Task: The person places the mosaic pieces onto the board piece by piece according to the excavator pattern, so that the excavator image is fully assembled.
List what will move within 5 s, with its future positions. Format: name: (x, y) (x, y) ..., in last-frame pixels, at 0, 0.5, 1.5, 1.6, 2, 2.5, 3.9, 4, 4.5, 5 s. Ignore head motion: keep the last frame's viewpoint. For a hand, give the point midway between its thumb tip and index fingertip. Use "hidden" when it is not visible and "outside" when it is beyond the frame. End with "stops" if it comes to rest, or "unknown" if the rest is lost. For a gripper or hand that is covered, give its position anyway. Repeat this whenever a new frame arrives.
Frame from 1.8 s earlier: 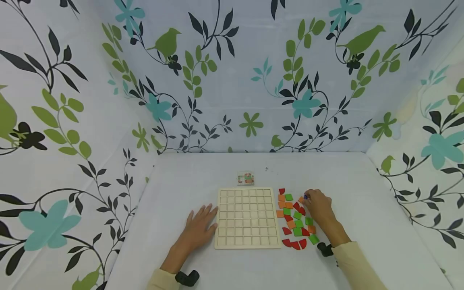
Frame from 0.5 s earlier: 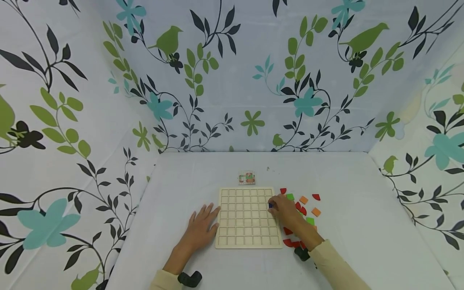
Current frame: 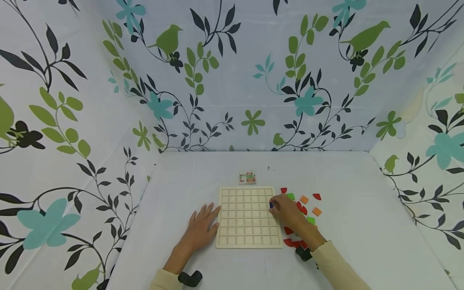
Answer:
orange square tile: (304, 199) (304, 199) (305, 198) (305, 198) (305, 197) (303, 196) (272, 213) stops
right hand: (265, 206) (266, 206) (288, 193) (295, 194) (301, 198) (298, 195) (267, 215) (268, 214) (268, 213) (280, 189)

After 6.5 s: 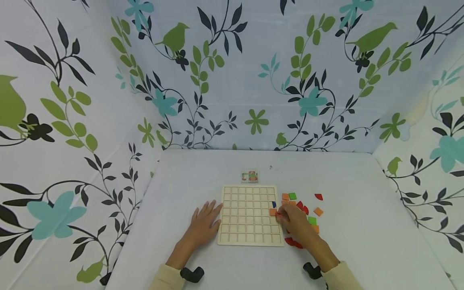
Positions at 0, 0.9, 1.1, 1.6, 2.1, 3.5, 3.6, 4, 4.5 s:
red quarter-circle tile: (279, 213) (274, 220) stops
right hand: (273, 216) (268, 224) (269, 222) (294, 204) (295, 203) (290, 203) stops

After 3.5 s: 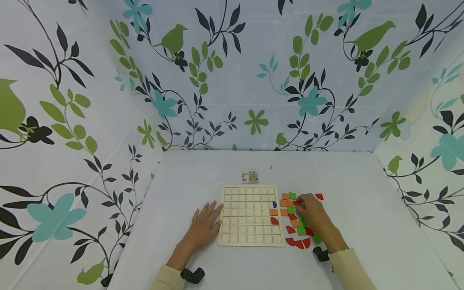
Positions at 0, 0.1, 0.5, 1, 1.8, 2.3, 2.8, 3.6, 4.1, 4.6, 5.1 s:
red quarter-circle tile: (297, 202) (297, 203) (297, 206) (299, 205) (294, 208) (277, 228) stops
red quarter-circle tile: (320, 196) (320, 196) (320, 196) (320, 196) (320, 196) (320, 196) (320, 196) (320, 196) (319, 196) (313, 190) (309, 191)
right hand: (290, 203) (291, 205) (291, 205) (292, 204) (287, 210) (271, 229) (270, 232) (272, 230) (309, 197) (305, 189) (304, 192)

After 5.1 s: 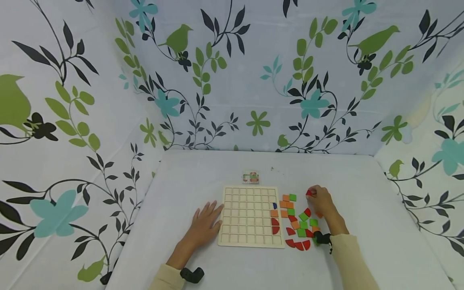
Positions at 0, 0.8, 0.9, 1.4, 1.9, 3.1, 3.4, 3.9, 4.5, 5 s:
red quarter-circle tile: (310, 193) (281, 190) (275, 192) (265, 198) stops
green square tile: (293, 197) (293, 197) (293, 197) (293, 197) (293, 197) (293, 196) (295, 196) (292, 193) (281, 194) (266, 205)
right hand: (305, 193) (276, 190) (270, 192) (259, 201) (259, 201) (286, 194) (289, 194) (286, 193) (275, 193) (261, 207)

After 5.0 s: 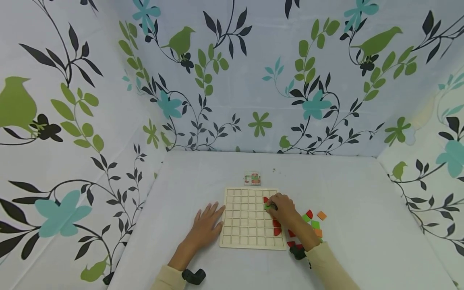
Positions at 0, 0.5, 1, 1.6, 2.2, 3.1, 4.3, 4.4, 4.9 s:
orange square tile: hidden hidden (286, 199) (286, 199) (292, 196) (291, 199) (268, 214) stops
right hand: (263, 209) (263, 208) (282, 205) (289, 203) (286, 194) (284, 197) (263, 216) (263, 216) (284, 207)

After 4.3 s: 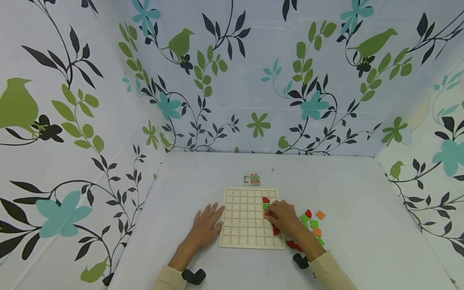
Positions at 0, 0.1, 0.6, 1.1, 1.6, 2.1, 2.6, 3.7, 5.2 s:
green square tile: (304, 218) (304, 218) (305, 218) (305, 217) (303, 214) (302, 211) (298, 208) (268, 222) (268, 223)
red quarter-circle tile: (308, 213) (308, 213) (307, 211) (306, 208) (305, 205) (305, 204) (305, 204) (305, 204) hidden
right hand: (262, 216) (262, 216) (283, 207) (299, 215) (298, 214) (296, 211) (292, 208) (263, 224) (288, 202)

